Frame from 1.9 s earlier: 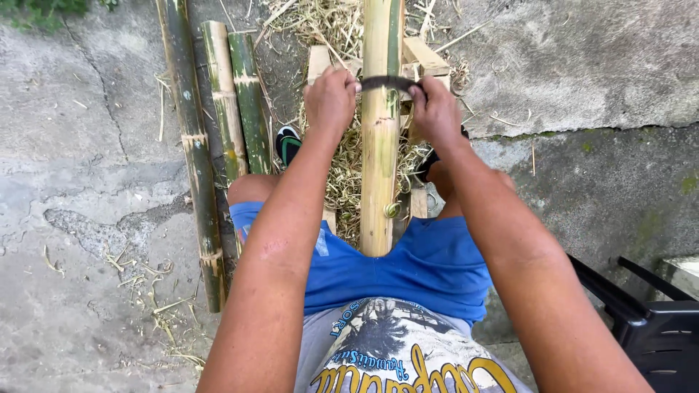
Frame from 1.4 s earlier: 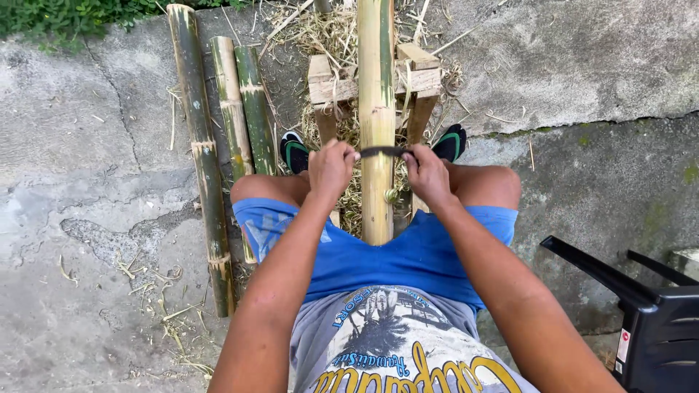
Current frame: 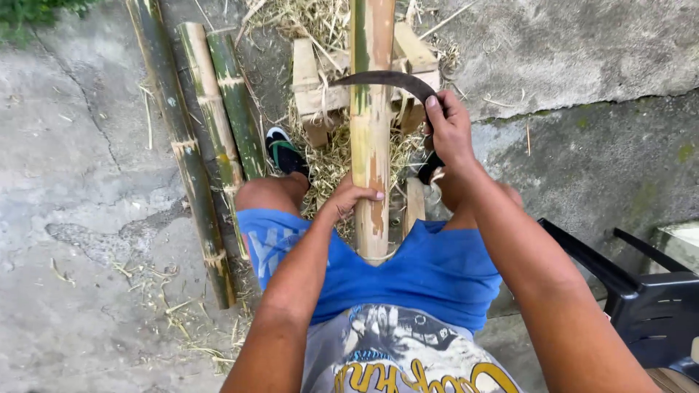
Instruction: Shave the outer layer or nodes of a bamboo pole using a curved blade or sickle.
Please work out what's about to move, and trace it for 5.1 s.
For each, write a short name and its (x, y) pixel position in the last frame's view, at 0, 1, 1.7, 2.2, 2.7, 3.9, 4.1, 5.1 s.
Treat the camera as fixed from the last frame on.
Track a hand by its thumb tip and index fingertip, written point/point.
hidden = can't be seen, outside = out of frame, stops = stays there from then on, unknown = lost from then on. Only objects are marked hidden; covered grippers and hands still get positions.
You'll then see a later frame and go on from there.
curved sickle: (404, 81) (390, 118) (388, 248) (383, 143) (383, 197) (391, 156) (389, 179) (386, 247)
partly shaved bamboo pole: (370, 115) (378, 141) stops
left hand: (381, 195)/(376, 168) (354, 118)/(351, 123) (357, 255)/(355, 255) (347, 150)/(343, 152) (349, 202)/(343, 206) (355, 162)/(348, 167) (356, 187)/(348, 190) (353, 258)/(350, 256)
right hand: (432, 100)/(430, 108) (411, 126)/(418, 136) (412, 250)/(415, 249) (407, 147)/(416, 151) (404, 203)/(412, 204) (409, 160)/(414, 165) (408, 183)/(414, 185) (403, 249)/(406, 246)

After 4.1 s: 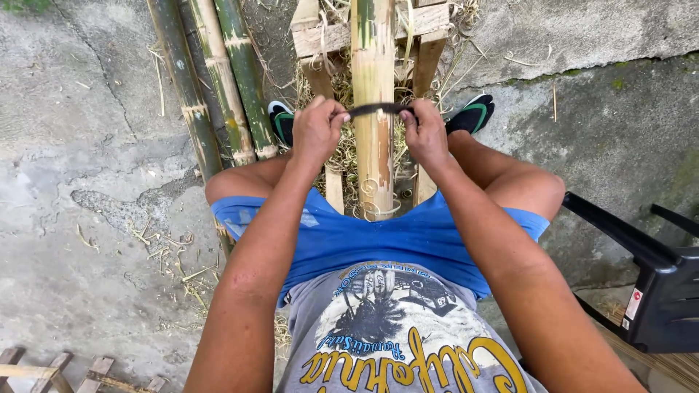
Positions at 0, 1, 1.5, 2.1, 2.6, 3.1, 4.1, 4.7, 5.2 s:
curved sickle: (384, 107) (384, 183) (383, 205) (393, 44) (392, 100) (390, 187) (392, 83) (384, 184) (393, 96)
left hand: (349, 116)/(342, 120) (349, 192)/(346, 192) (350, 219)/(348, 220) (361, 42)/(353, 49) (357, 103)/(350, 108) (362, 200)/(357, 200) (356, 89)/(348, 92) (359, 191)/(353, 193) (362, 101)/(352, 106)
right hand: (404, 111)/(411, 114) (401, 186)/(406, 183) (402, 210)/(404, 207) (410, 56)/(411, 66) (411, 106)/(415, 107) (409, 186)/(416, 187) (410, 87)/(415, 96) (405, 190)/(408, 190) (410, 104)/(410, 103)

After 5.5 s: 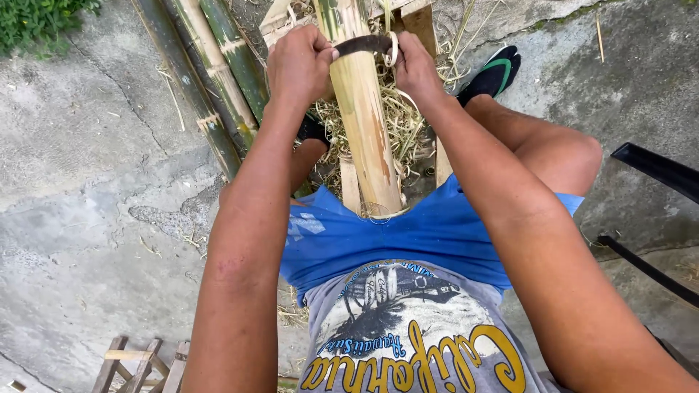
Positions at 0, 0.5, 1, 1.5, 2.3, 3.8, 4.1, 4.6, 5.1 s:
curved sickle: (369, 43) (376, 119) (386, 193) (366, 60) (387, 169) (375, 124) (380, 158) (388, 194) (372, 55)
left hand: (332, 51)/(325, 58) (342, 131)/(333, 137) (359, 212)/(354, 216) (329, 57)/(329, 73) (361, 182)/(357, 183) (345, 136)/(340, 136) (352, 172)/(349, 171) (366, 210)/(364, 209) (341, 55)/(337, 59)
right hand: (393, 48)/(397, 51) (403, 123)/(402, 123) (408, 187)/(408, 185) (386, 66)/(386, 69) (411, 168)/(409, 164) (395, 124)/(394, 125) (403, 160)/(394, 156) (416, 199)/(404, 190) (392, 63)/(384, 55)

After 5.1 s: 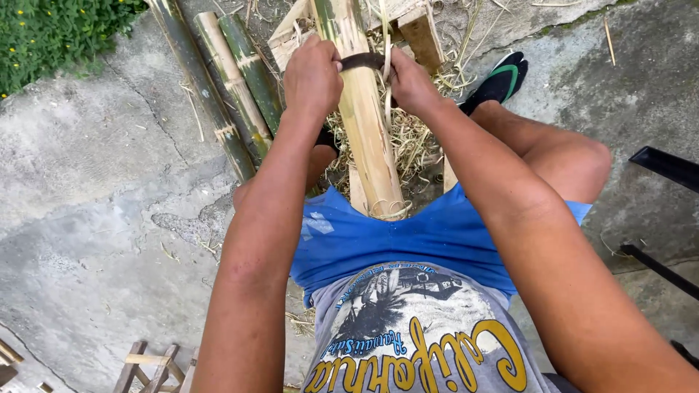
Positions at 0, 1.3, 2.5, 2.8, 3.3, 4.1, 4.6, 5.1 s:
curved sickle: (368, 60) (389, 194) (393, 173) (391, 198) (362, 73) (379, 122) (396, 204) (411, 54)
partly shaved bamboo pole: (356, 76) (356, 76) (356, 76) (356, 76) (356, 76) (356, 76) (356, 76) (338, 80)
left hand: (338, 61)/(334, 65) (367, 211)/(365, 210) (369, 184)/(364, 185) (367, 211)/(364, 211) (331, 78)/(326, 81) (353, 127)/(350, 133) (375, 225)/(370, 226) (381, 147)/(338, 127)
right hand: (389, 67)/(381, 59) (411, 188)/(403, 185) (413, 172)/(406, 169) (414, 192)/(401, 184) (385, 79)/(379, 80) (394, 129)/(385, 121) (415, 199)/(407, 194) (415, 82)/(411, 87)

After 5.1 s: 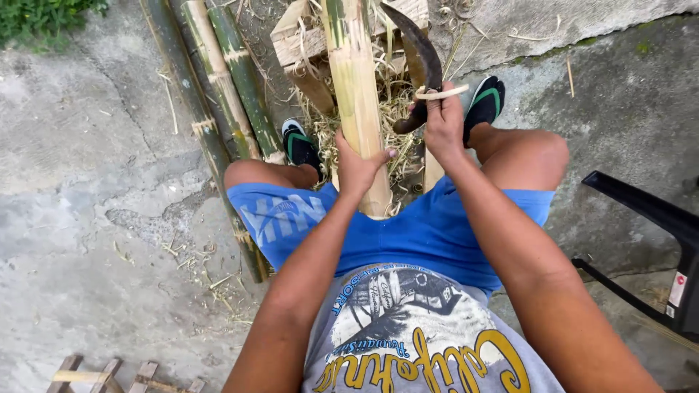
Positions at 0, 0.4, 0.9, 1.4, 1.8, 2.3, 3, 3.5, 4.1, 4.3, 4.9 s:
curved sickle: (428, 63) (415, 26) (379, 66) (372, 54) (382, 99) (386, 208) (371, 106) (380, 185) (373, 84) (372, 40) (384, 115)
left hand: (387, 147)/(347, 123) (377, 161)/(359, 132) (370, 150)/(343, 131) (337, 52)/(335, 56) (348, 97)/(347, 101) (356, 209)/(355, 211) (341, 109)/(337, 116) (348, 189)/(346, 189) (344, 84)/(340, 93) (341, 39)/(335, 47) (353, 120)/(344, 127)
right hand: (428, 90)/(423, 94) (425, 46)/(420, 53) (406, 76)/(408, 81) (398, 62)/(397, 68) (402, 104)/(406, 108) (415, 213)/(408, 207) (398, 112)/(394, 111) (407, 190)/(401, 186) (400, 84)/(406, 95) (392, 45)/(397, 56) (399, 119)/(406, 122)

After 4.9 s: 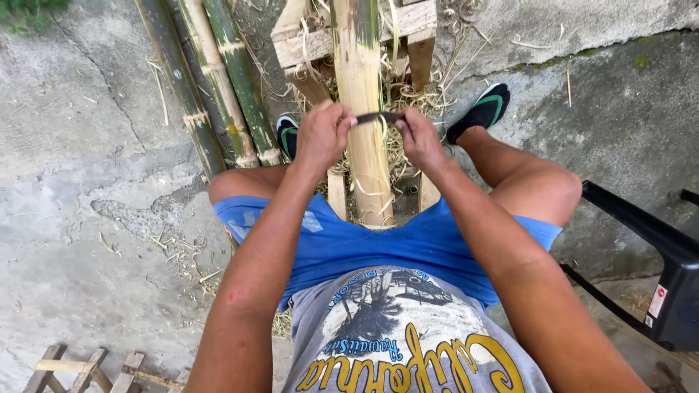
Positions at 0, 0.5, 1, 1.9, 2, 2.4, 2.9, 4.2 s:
curved sickle: (384, 116) (384, 167) (380, 79) (389, 220) (388, 193) (429, 65) outside outside
left hand: (354, 120)/(345, 126) (353, 180)/(353, 180) (347, 81)/(339, 89) (366, 231)/(361, 231) (356, 198)/(349, 190) (373, 136)/(374, 129) (388, 142)/(345, 128) outside
right hand: (398, 120)/(404, 123) (406, 168)/(410, 168) (397, 80)/(405, 88) (406, 218)/(413, 218) (405, 199)/(412, 205) (431, 91)/(424, 102) outside/(433, 3) outside

